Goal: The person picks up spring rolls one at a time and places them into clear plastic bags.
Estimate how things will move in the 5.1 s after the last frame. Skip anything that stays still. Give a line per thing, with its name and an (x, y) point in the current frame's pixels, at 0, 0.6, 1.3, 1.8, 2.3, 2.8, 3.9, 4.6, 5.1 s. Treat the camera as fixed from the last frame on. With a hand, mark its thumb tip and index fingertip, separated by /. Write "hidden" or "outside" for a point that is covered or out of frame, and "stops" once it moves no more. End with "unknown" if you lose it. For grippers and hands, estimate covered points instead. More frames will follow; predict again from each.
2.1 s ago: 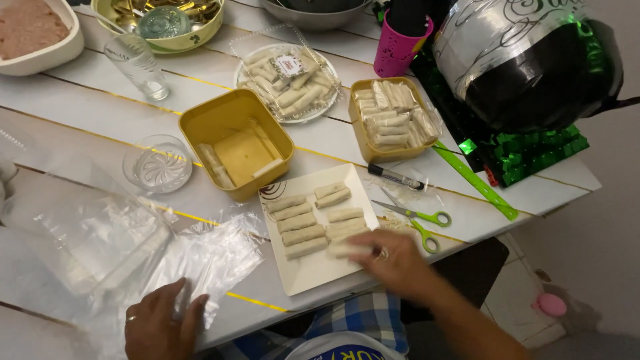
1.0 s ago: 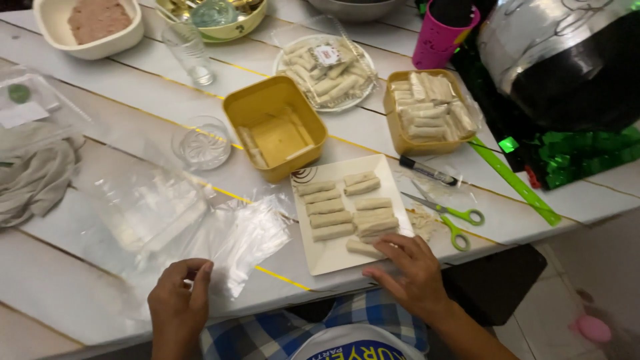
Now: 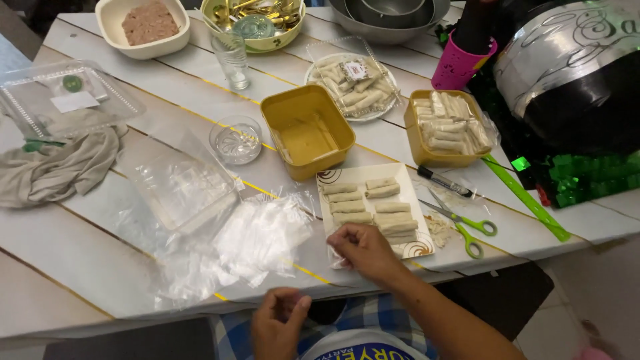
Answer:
clear plastic bag: (318, 260) (340, 273) (385, 286) (369, 286) (348, 283) (345, 307) (325, 326) (300, 331) (316, 343)
left hand: (306, 299)/(298, 296) (323, 270)/(312, 239) (388, 291)/(385, 255) (372, 265)/(373, 252) (343, 261)/(345, 264) (346, 291)/(348, 289) (335, 306)/(332, 313) (303, 323)/(305, 312) (318, 334)/(313, 325)
right hand: (328, 238)/(331, 247) (351, 258)/(356, 268) (394, 278)/(401, 285) (380, 250)/(389, 261) (366, 263)/(372, 267) (354, 285)/(355, 292) (359, 345)/(350, 324) (329, 331)/(319, 320) (338, 341)/(337, 336)

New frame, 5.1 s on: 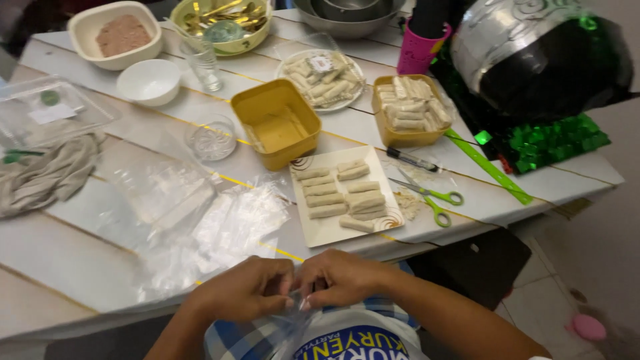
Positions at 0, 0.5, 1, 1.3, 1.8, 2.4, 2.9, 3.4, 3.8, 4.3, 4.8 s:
clear plastic bag: (294, 320) (315, 287) (313, 292) (311, 289) (312, 288) (313, 282) (311, 291) (314, 292) (312, 298) (308, 300) (304, 309)
spring roll: (357, 224) (357, 224) (356, 226) (354, 226) (339, 227) (314, 245) (314, 264) (318, 276) (321, 284) (323, 287) (312, 296)
left hand: (287, 304)/(281, 296) (300, 278)/(301, 285) (301, 279)/(307, 284) (301, 279)/(306, 280) (299, 277)/(306, 279) (301, 277)/(308, 278) (296, 279)/(308, 277) (293, 276)/(301, 280) (296, 273)/(303, 269) (309, 274)/(312, 270) (314, 275)/(318, 270)
right hand: (305, 308)/(305, 304) (354, 237)/(352, 219) (357, 238)/(358, 221) (352, 237)/(361, 227) (341, 235)/(331, 213) (314, 257)/(306, 241) (316, 279)/(311, 264) (320, 290)/(314, 279) (324, 294)/(316, 285) (325, 293)/(319, 281) (316, 299)/(310, 296)

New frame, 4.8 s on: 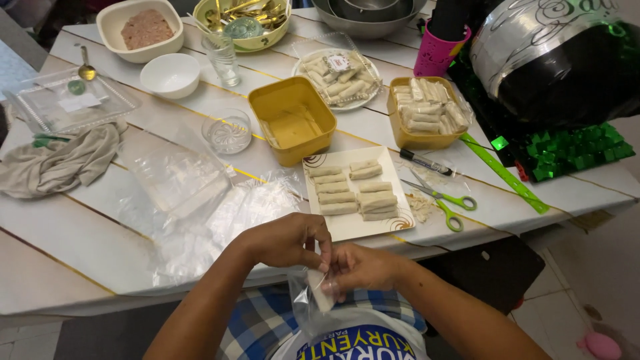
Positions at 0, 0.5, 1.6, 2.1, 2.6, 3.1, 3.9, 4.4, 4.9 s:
clear plastic bag: (312, 302) (315, 300) (304, 296) (300, 295) (299, 290) (306, 293) (317, 292) (317, 297) (315, 290)
spring roll: (320, 290) (325, 284) (307, 274) (295, 278) (289, 276) (296, 274) (313, 285) (315, 285) (307, 272)
left hand: (323, 270)/(327, 265) (323, 254)/(332, 236) (298, 281)/(298, 268) (289, 277)/(289, 263) (287, 277)/(287, 267) (292, 277)/(293, 267) (305, 286)/(304, 269) (299, 278)/(303, 265) (293, 272)/(294, 263)
right hand: (324, 293)/(318, 290) (322, 284)/(313, 275) (305, 271)/(301, 262) (300, 263)/(287, 266) (303, 268)/(307, 268) (311, 274)/(313, 274) (317, 277)/(325, 275) (313, 272)/(319, 271) (307, 252)/(311, 254)

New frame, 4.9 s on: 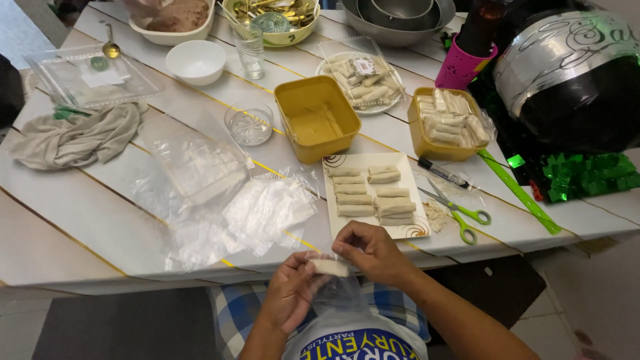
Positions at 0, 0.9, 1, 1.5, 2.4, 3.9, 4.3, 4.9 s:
clear plastic bag: (336, 286) (337, 286) (329, 281) (325, 279) (341, 285) (344, 286) (343, 284) (351, 287)
spring roll: (329, 267) (329, 268) (322, 263) (322, 258) (337, 278) (337, 283) (337, 283) (344, 289)
spring roll: (397, 209) (397, 209) (397, 209) (397, 209) (397, 209) (397, 209) (397, 212) (369, 246)
left hand: (313, 266)/(313, 257) (288, 272)/(311, 253) (277, 270)/(303, 249) (276, 263)/(309, 265) (331, 275)/(332, 264) (329, 261)/(327, 265) (329, 260)/(327, 264) (338, 266)/(339, 271)
right hand: (334, 247)/(337, 249) (336, 248)/(336, 250) (337, 247)/(336, 252) (340, 244)/(335, 247) (350, 256)/(345, 260) (397, 214)/(401, 204) (400, 210)/(402, 203) (369, 247)/(368, 241)

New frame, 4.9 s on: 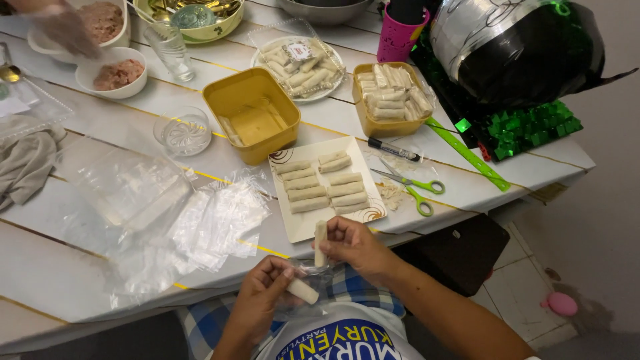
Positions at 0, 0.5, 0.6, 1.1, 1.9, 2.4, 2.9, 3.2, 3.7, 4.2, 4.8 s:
clear plastic bag: (308, 288) (309, 289) (310, 288) (310, 288) (264, 259) (269, 260) (270, 259) (265, 259) (261, 256) (260, 255) (256, 252)
spring roll: (302, 291) (304, 291) (304, 292) (306, 291) (262, 244) (264, 245) (265, 244) (264, 245) (264, 248) hidden hidden
spring roll: (320, 243) (323, 259) (324, 265) (322, 260) (268, 211) (260, 210) (262, 209) (255, 216) (256, 228) (260, 235) (267, 240)
left hand: (293, 270)/(295, 274) (297, 273)/(297, 275) (298, 274)/(297, 276) (296, 277)/(293, 276) (250, 236)/(251, 227) (252, 242)/(252, 237) (253, 240)/(255, 235) (251, 243)/(253, 236) (253, 242)/(253, 235) (254, 241)/(252, 233) (258, 229)/(256, 225)
right hand: (319, 245)/(319, 238) (321, 262)/(315, 257) (321, 269)/(316, 264) (316, 264)/(315, 257) (262, 216)/(266, 206) (257, 214)/(260, 205) (258, 212)/(260, 204) (253, 223)/(252, 213) (262, 234)/(260, 228) (263, 239)/(261, 233) (270, 231)/(261, 229)

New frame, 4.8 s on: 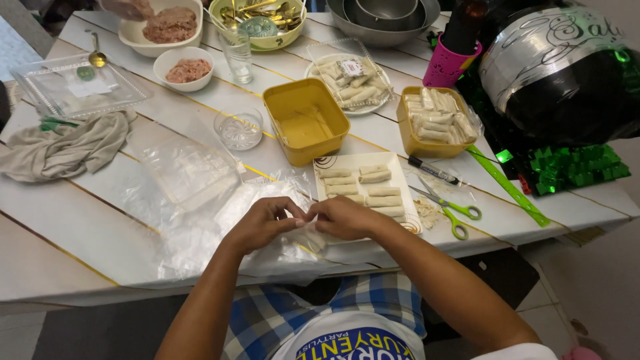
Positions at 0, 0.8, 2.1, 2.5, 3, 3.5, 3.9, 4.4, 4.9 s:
clear plastic bag: (300, 244) (296, 241) (288, 229) (288, 228) (291, 228) (292, 227) stops
spring roll: (312, 234) hidden (287, 222) (288, 223) (293, 222) (297, 220) stops
left hand: (306, 223)/(303, 219) (299, 218)/(297, 215) (285, 216)/(284, 213) (286, 212)/(285, 209) (289, 215)/(290, 209) (288, 216)/(288, 210) (287, 215)/(288, 210) (289, 215)/(287, 217) (289, 215)/(287, 218)
right hand: (316, 226)/(307, 224) (305, 231)/(308, 225) (298, 217)/(306, 216) (299, 217)/(304, 216) (320, 200)/(317, 191) (406, 203)/(395, 193) (414, 175)/(403, 170) (387, 205)/(379, 197) (390, 201)/(382, 193)

